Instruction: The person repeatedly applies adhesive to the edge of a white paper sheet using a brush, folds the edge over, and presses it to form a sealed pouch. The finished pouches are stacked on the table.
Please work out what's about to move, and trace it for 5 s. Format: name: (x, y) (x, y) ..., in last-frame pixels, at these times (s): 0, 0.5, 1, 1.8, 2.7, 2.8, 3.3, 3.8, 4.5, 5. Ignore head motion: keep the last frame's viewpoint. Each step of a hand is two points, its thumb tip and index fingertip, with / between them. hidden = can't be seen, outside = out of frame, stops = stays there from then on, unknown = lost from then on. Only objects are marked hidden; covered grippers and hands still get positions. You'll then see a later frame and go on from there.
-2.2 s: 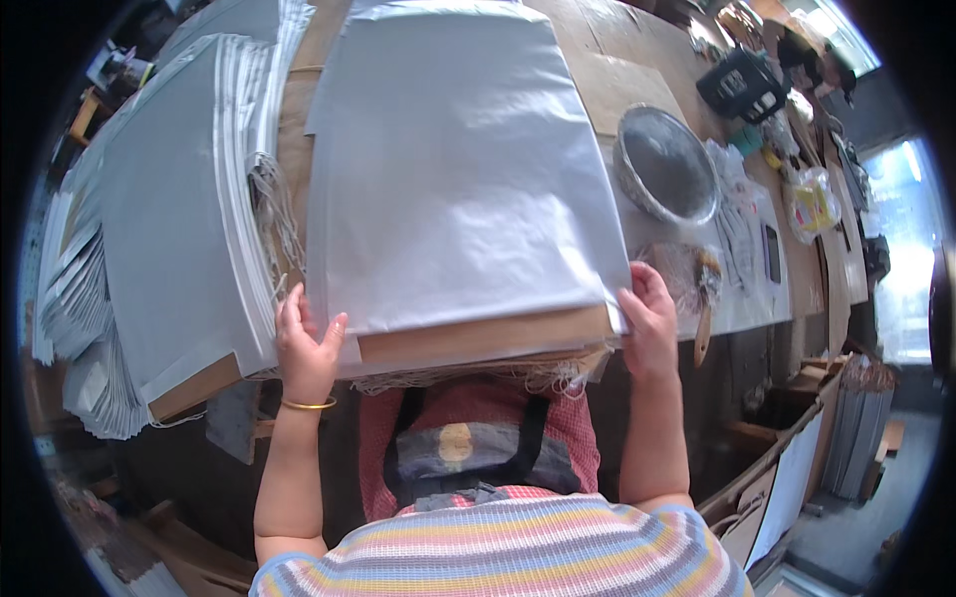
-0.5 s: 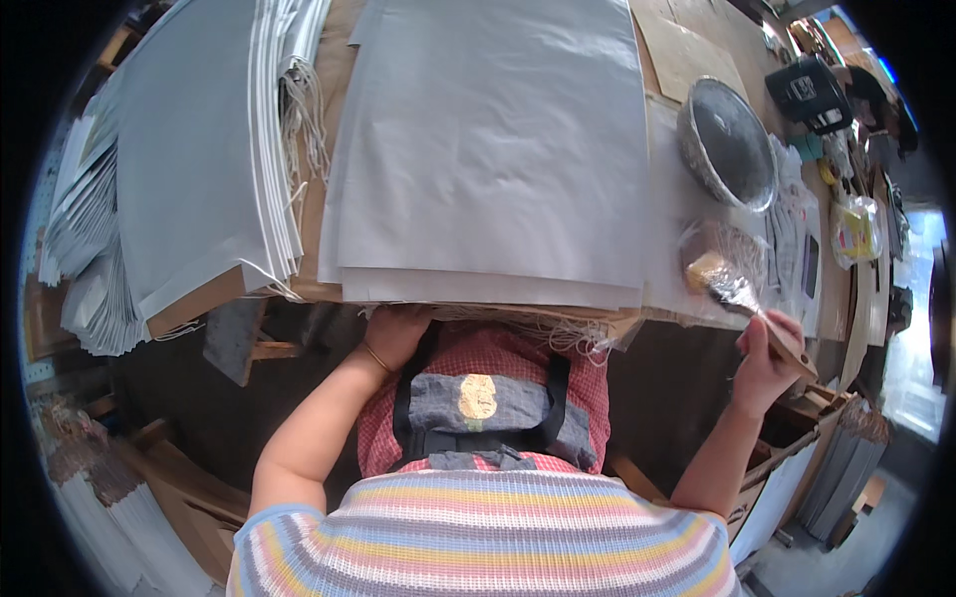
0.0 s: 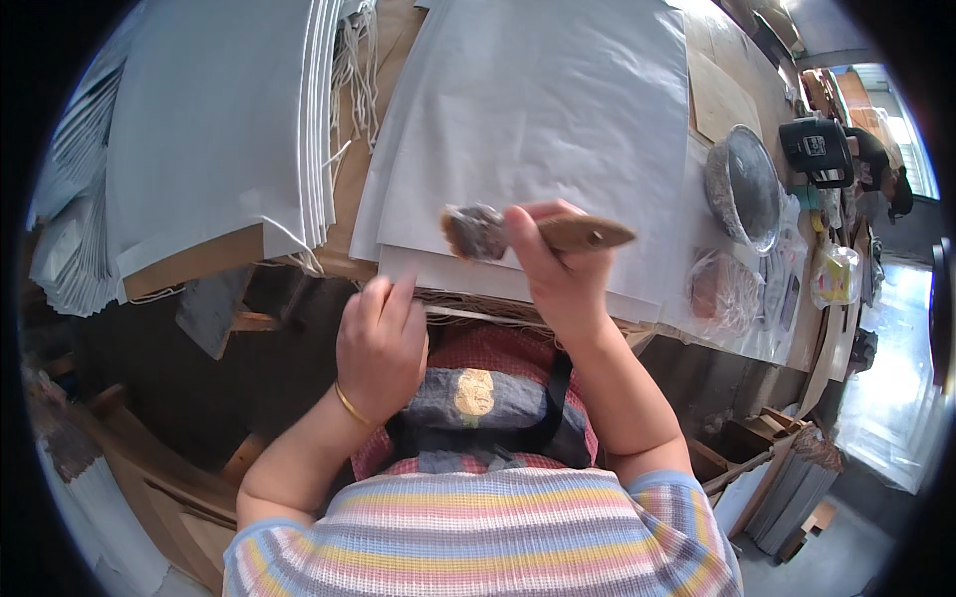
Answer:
wooden-handled glue brush: (523, 233) (663, 267) (749, 320) (757, 310) stops
white paper bag: (545, 119) (545, 119) (545, 119) (545, 119) (545, 119) (545, 119) (548, 117) (551, 107) (559, 104) (572, 103)
white string: (475, 315) (489, 314) (472, 315) (516, 230) (523, 238) (518, 241) (518, 241) hidden hidden hidden
left hand: (413, 317)/(416, 302) (419, 280)/(414, 277) (425, 306)/(425, 309) (409, 213)/(409, 203) (412, 234)/(440, 210) (415, 242)/(443, 219) (416, 239)/(441, 219) (424, 222)/(418, 206) (452, 267)/(411, 178) (422, 235)/(406, 243)
right hand: (510, 216)/(510, 230) (656, 249)/(661, 267) (739, 338)/(744, 316) (648, 273)/(651, 268) (637, 289)/(666, 298) (633, 285)/(658, 293) (636, 293)/(652, 290) (632, 257)/(636, 261) (631, 270)/(682, 252) (675, 298)/(677, 271)

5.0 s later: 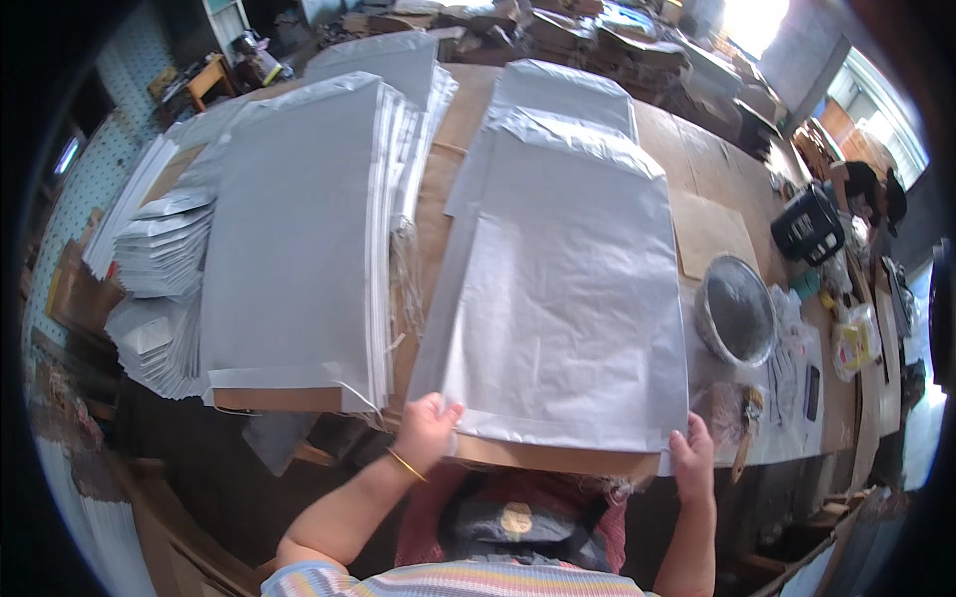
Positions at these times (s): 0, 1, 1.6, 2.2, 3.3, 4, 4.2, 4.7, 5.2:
wooden-handled glue brush: (748, 425) (748, 425) (776, 364) (757, 337) (506, 434) (741, 419) (747, 434) stops
white paper bag: (568, 291) (289, 239) (294, 248) stops
white string: hidden hidden hidden hidden hidden hidden (525, 486) (540, 484) (545, 427)
left hand: (458, 408)/(446, 413) (212, 374)/(204, 367) (470, 455)/(488, 412) (430, 495)/(422, 484) (449, 466)/(442, 465) (435, 469)/(432, 471) (451, 493)/(448, 496) (406, 456)/(411, 455) (424, 411)/(424, 403)
right hand: (673, 434)/(674, 411) (696, 421)/(684, 409) (776, 368)/(783, 363) (764, 317)/(766, 332) (503, 433)/(507, 434) (764, 426)/(764, 410) (747, 455)/(747, 437) (646, 495)/(642, 486) (641, 441)/(648, 436)

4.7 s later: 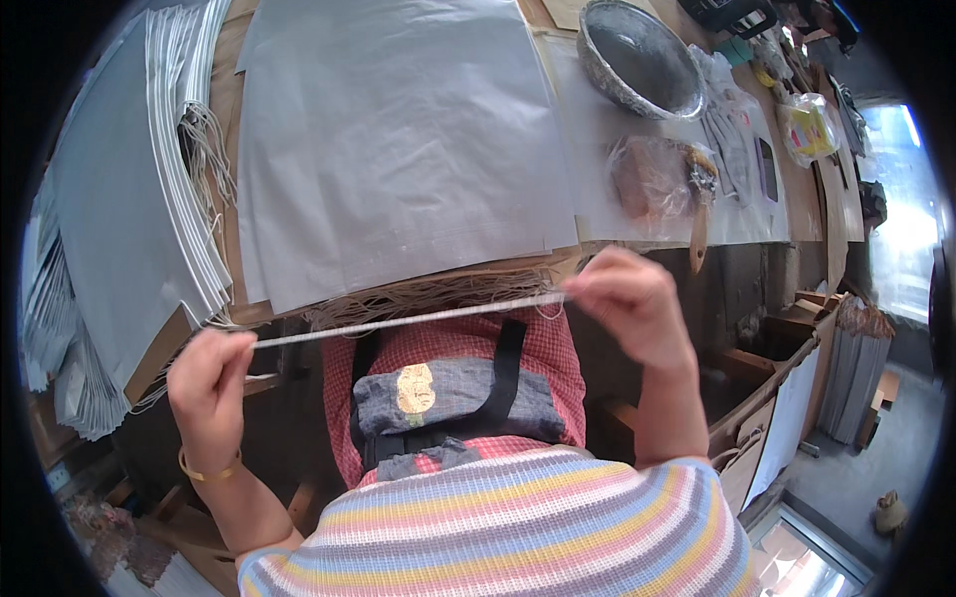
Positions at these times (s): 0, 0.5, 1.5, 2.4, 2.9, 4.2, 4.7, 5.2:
wooden-handled glue brush: (701, 200) (701, 200) (701, 200) (701, 200) (701, 200) (701, 200) (698, 211) (676, 88)
white paper bag: (396, 119) (396, 119) (396, 111) (389, 85) (418, 69) (144, 191) (102, 195) (102, 195)
white string: (406, 319) (423, 243) hidden hidden hidden (253, 298) hidden hidden
left hand: (245, 347)/(244, 344) (285, 282)/(281, 274) (311, 277)/(303, 273) (311, 277)/(274, 237) (305, 241)/(256, 213) (121, 372)/(109, 381) (319, 292)/(266, 226) (377, 346)/(372, 338)
right hand: (578, 299)/(566, 287) (560, 230)/(567, 221) (532, 216)/(538, 214) (566, 215)/(572, 191) (609, 197)/(598, 181) (335, 309)/(300, 287) (698, 242)/(689, 213) (669, 76)/(675, 87)

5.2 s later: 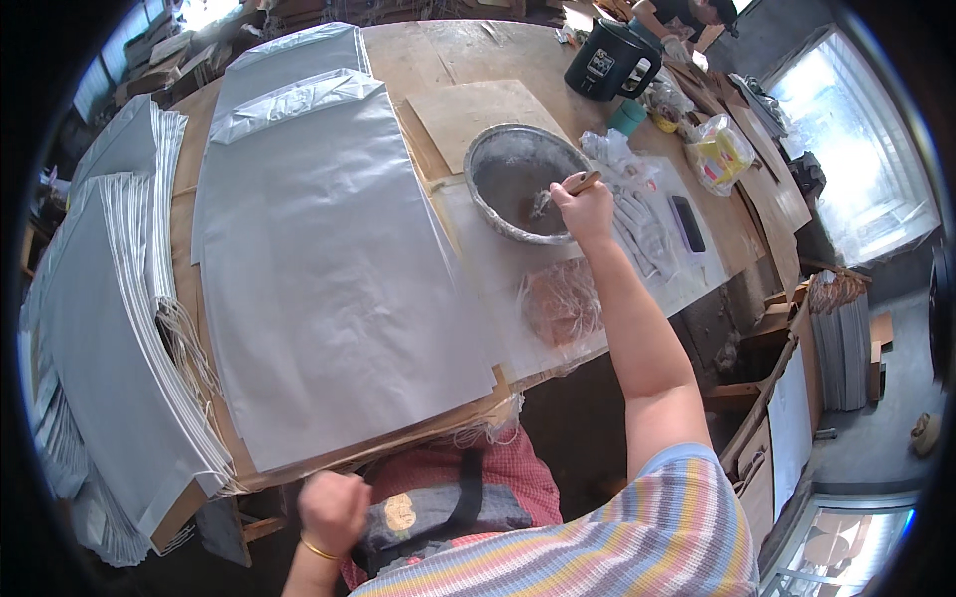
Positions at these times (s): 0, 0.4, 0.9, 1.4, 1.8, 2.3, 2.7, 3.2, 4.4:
wooden-handled glue brush: (565, 193) (571, 195) (416, 395) (323, 427) (425, 378) (588, 279) (615, 293) stops
white paper bag: (336, 261) (336, 261) (336, 261) (336, 261) (336, 261) (336, 261) (336, 261) (336, 261) (319, 273)
white string: hidden hidden (377, 474) hidden hidden hidden (395, 511) (373, 398) hidden
left hand: (364, 491)/(358, 486) (356, 473)/(357, 466) (337, 503)/(334, 497) (310, 479)/(307, 482) (305, 483)/(304, 488) (302, 482)/(297, 491) (324, 578)/(325, 581) (262, 437)/(264, 431) (300, 449)/(290, 429)
right hand: (555, 184)/(564, 191) (561, 177)/(573, 192) (416, 404)/(416, 392) (308, 434)/(310, 428) (408, 374)/(420, 379) (592, 293)/(587, 274) (480, 454)/(455, 425) (492, 356)/(491, 350) (452, 370)/(455, 369)

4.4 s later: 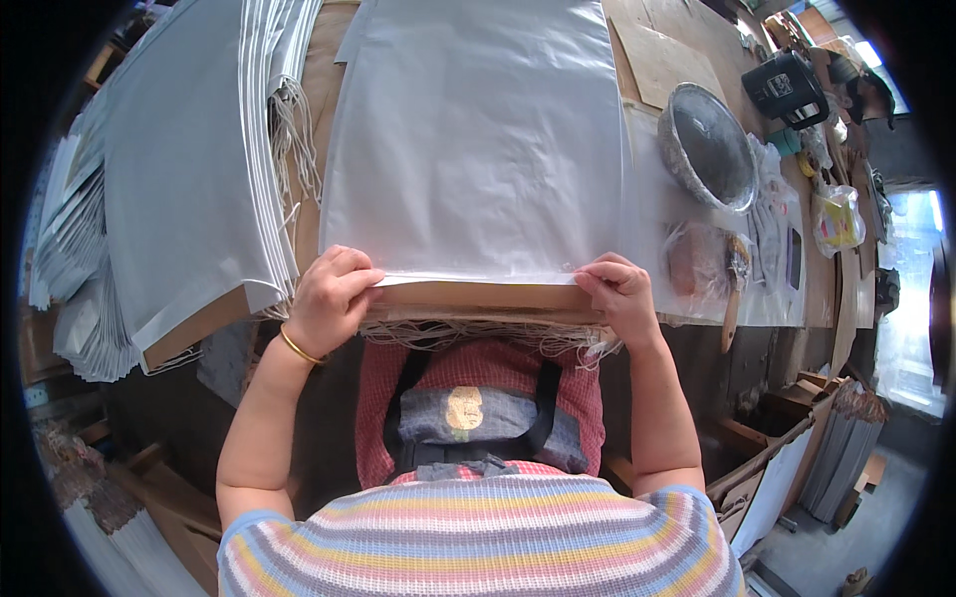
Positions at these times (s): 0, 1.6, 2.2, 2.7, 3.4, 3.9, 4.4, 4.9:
wooden-handled glue brush: (736, 284) (736, 284) (736, 284) (745, 283) (605, 257) (441, 227) (595, 238) (725, 285)
white paper bag: (478, 127) (230, 80) (174, 144) (180, 138) stops
left hand: (378, 296)/(379, 270) (195, 331)/(198, 333) (151, 311)/(147, 310) (462, 295)/(468, 248) (420, 332)/(428, 316) (389, 312)/(387, 300) (383, 308)/(381, 298) (408, 378)/(409, 378)
right hand: (577, 278)/(580, 279) (465, 239)/(463, 212) (568, 273)/(558, 262) (739, 302)/(743, 292) (615, 238)/(607, 239) (436, 220)/(446, 230) (597, 220)/(605, 233) (724, 317)/(721, 291)

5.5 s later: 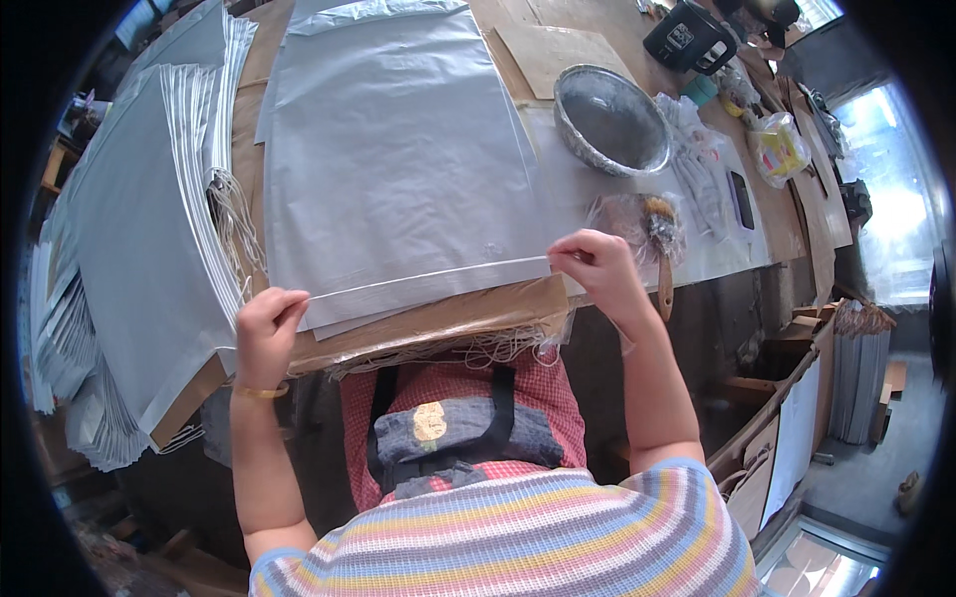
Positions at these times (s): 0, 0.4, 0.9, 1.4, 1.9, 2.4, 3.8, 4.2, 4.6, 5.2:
white paper bag: (400, 164) (400, 164) (400, 164) (400, 164) (400, 164) (390, 167) (379, 139) (233, 180) (127, 270) (141, 269)
white paper bag: hidden hidden hidden hidden hidden hidden hidden (448, 113) (448, 113) (372, 154)
left hand: (302, 306)/(299, 302) (313, 305)/(310, 298) (337, 321)/(344, 296) (351, 340)/(343, 299) (349, 336)/(341, 298) (348, 337)/(340, 298) (316, 306)/(290, 291) (221, 383)/(224, 394) (141, 424)/(149, 429) (329, 302)/(273, 268)
right hand: (557, 264)/(552, 256) (542, 264)/(552, 261) (526, 269)/(520, 246) (577, 272)/(576, 250) (545, 259)/(544, 252) (530, 264)/(534, 248) (582, 265)/(571, 237) (452, 259)/(444, 239) (271, 333)/(255, 312) (520, 242)/(546, 220)

